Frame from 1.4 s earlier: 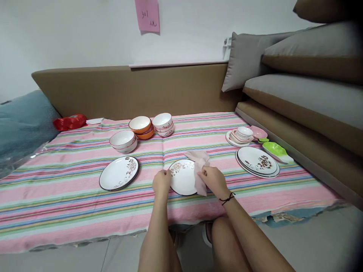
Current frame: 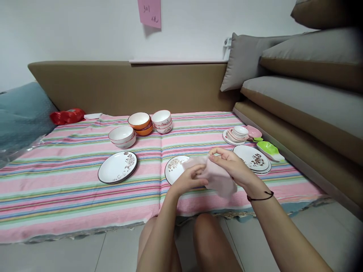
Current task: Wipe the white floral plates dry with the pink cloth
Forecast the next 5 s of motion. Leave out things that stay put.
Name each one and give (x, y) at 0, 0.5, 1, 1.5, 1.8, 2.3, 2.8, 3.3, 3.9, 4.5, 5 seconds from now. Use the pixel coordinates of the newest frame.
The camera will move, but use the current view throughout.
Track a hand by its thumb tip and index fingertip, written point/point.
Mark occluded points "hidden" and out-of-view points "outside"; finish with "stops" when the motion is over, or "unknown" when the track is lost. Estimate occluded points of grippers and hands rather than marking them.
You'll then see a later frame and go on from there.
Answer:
pink cloth: (214, 175) (196, 170) (186, 177) (186, 177) (186, 176) (179, 178) (186, 170) (187, 168) (189, 177) (187, 183) (188, 175)
left hand: (208, 180)/(208, 173) (180, 170)/(175, 170) (165, 168)/(163, 164) (162, 172)/(160, 170) (162, 166)/(160, 170) (161, 171)/(169, 169) (152, 167)/(155, 165) (167, 168)/(164, 168) (158, 157)/(153, 156) (165, 162)/(161, 162) (163, 162)/(163, 169)
right hand: (210, 155)/(211, 158) (218, 147)/(220, 149) (209, 146)/(210, 147) (176, 180)/(173, 170) (176, 182)/(174, 171) (201, 181)/(198, 182) (198, 150)/(197, 152) (181, 184)/(176, 175) (177, 180)/(168, 175) (172, 195)/(167, 180) (179, 177)/(177, 168)

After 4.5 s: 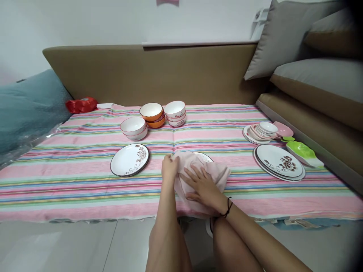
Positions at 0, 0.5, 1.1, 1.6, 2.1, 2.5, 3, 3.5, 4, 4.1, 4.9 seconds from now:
white floral plate with dark rim: (195, 168) (195, 168) (195, 168) (195, 168) (195, 168) (199, 161) (199, 165) (199, 167) (194, 168) (193, 168) (204, 146)
pink cloth: (201, 181) (203, 174) (203, 168) (204, 169) (206, 165) (208, 162) (208, 164) (208, 167) (210, 171) (210, 171) (216, 162)
left hand: (178, 157)/(173, 156) (176, 157)/(176, 164) (183, 156)/(180, 151) unknown
right hand: (186, 194)/(180, 177) (193, 174)/(191, 164) (189, 161)/(190, 151) (196, 153)/(199, 149) unknown

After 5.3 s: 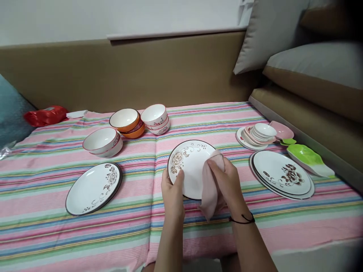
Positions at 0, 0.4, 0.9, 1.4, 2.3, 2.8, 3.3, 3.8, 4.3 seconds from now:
white floral plate with dark rim: (193, 169) (191, 177) (191, 190) (189, 181) (193, 181) stops
pink cloth: (212, 185) (212, 188) (207, 192) (208, 189) (210, 189) (207, 187) stops
left hand: (183, 169)/(176, 163) (176, 167)/(177, 165) (181, 168)/(183, 167) (173, 163)/(174, 158) (177, 164)/(180, 162) (181, 166)/(185, 169) (175, 166)/(179, 164) (178, 166)/(182, 172) (177, 166)/(182, 168)
right hand: (210, 158)/(213, 163) (212, 161)/(217, 170) (205, 164)/(214, 174) (204, 166)/(200, 158) (209, 164)/(215, 169) (205, 163)/(208, 166) (207, 166)/(209, 167) (206, 159)/(213, 167) (204, 160)/(209, 167)

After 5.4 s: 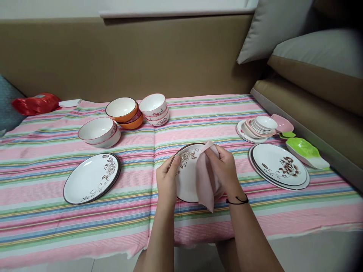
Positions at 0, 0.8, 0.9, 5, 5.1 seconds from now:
white floral plate with dark rim: (194, 172) (194, 165) (197, 168) (186, 185) (186, 183)
pink cloth: (206, 176) (214, 176) (214, 176) (202, 187) (203, 186)
left hand: (180, 157)/(183, 159) (172, 152)/(178, 153) (176, 151)/(182, 154) unknown
right hand: (206, 148)/(214, 159) (216, 147)/(226, 163) (214, 150)/(221, 162) (202, 171)/(200, 176) (196, 171)/(199, 174)

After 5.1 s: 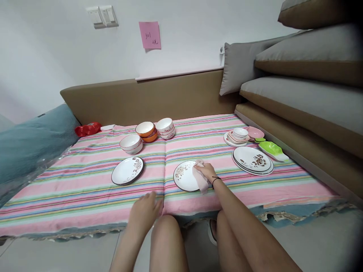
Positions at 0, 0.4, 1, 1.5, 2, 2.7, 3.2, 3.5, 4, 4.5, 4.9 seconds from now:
white floral plate with dark rim: (189, 175) (191, 176) (184, 160) (177, 155) (184, 174) (183, 159) (183, 161) (180, 160) (180, 160) (186, 165) (184, 165)
pink cloth: (201, 177) (201, 176) (198, 166) (192, 161) (192, 169) (199, 164) (188, 156) (190, 158) (187, 163) (196, 168) (187, 168)
left hand: (169, 193)/(169, 192) (184, 167)/(181, 166) (163, 150)/(177, 149) (162, 151)/(171, 148) (180, 157)/(186, 162) (167, 152)/(176, 150) (170, 152)/(178, 149) (167, 152)/(176, 149) (166, 153)/(175, 151) (173, 153)/(183, 154) (170, 155)/(181, 153)
right hand: (196, 166)/(198, 169) (195, 161)/(198, 167) (197, 147)/(197, 152) (189, 150)/(190, 148) (187, 158)/(192, 162) (202, 146)/(208, 155) (177, 160)/(174, 159) (176, 163)/(176, 161) (176, 166)/(172, 168) (184, 162)/(184, 163) (178, 165)/(181, 172)

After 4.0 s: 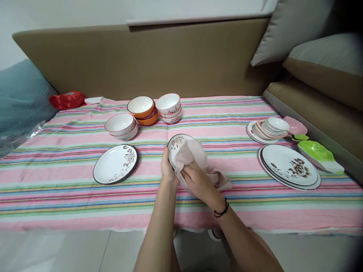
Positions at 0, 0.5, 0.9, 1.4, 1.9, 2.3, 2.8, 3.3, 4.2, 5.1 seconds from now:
white floral plate with dark rim: (187, 158) (195, 166) (192, 165) (196, 163) (193, 163) (197, 160) (197, 160) (198, 159) (197, 159) (204, 156)
pink cloth: (197, 163) (208, 170) (198, 173) (207, 168) (197, 173) (198, 170) (203, 163) (201, 178) stops
left hand: (168, 146)/(181, 144) (178, 147)/(192, 149) (173, 148)/(189, 147) (191, 150)/(191, 157) (174, 145)/(185, 152) (177, 143)/(188, 147) (183, 147)/(186, 151) (181, 144)/(187, 147) (180, 143)/(191, 148) (189, 148)/(199, 149)
right hand: (182, 167)/(176, 168) (192, 160)/(192, 160) (185, 166)/(189, 178) (192, 157)/(188, 160) (187, 164)/(194, 173) (182, 163)/(178, 164) (187, 158)/(182, 152) (186, 167)/(181, 166) (187, 167)/(189, 170) (195, 163)/(194, 163)

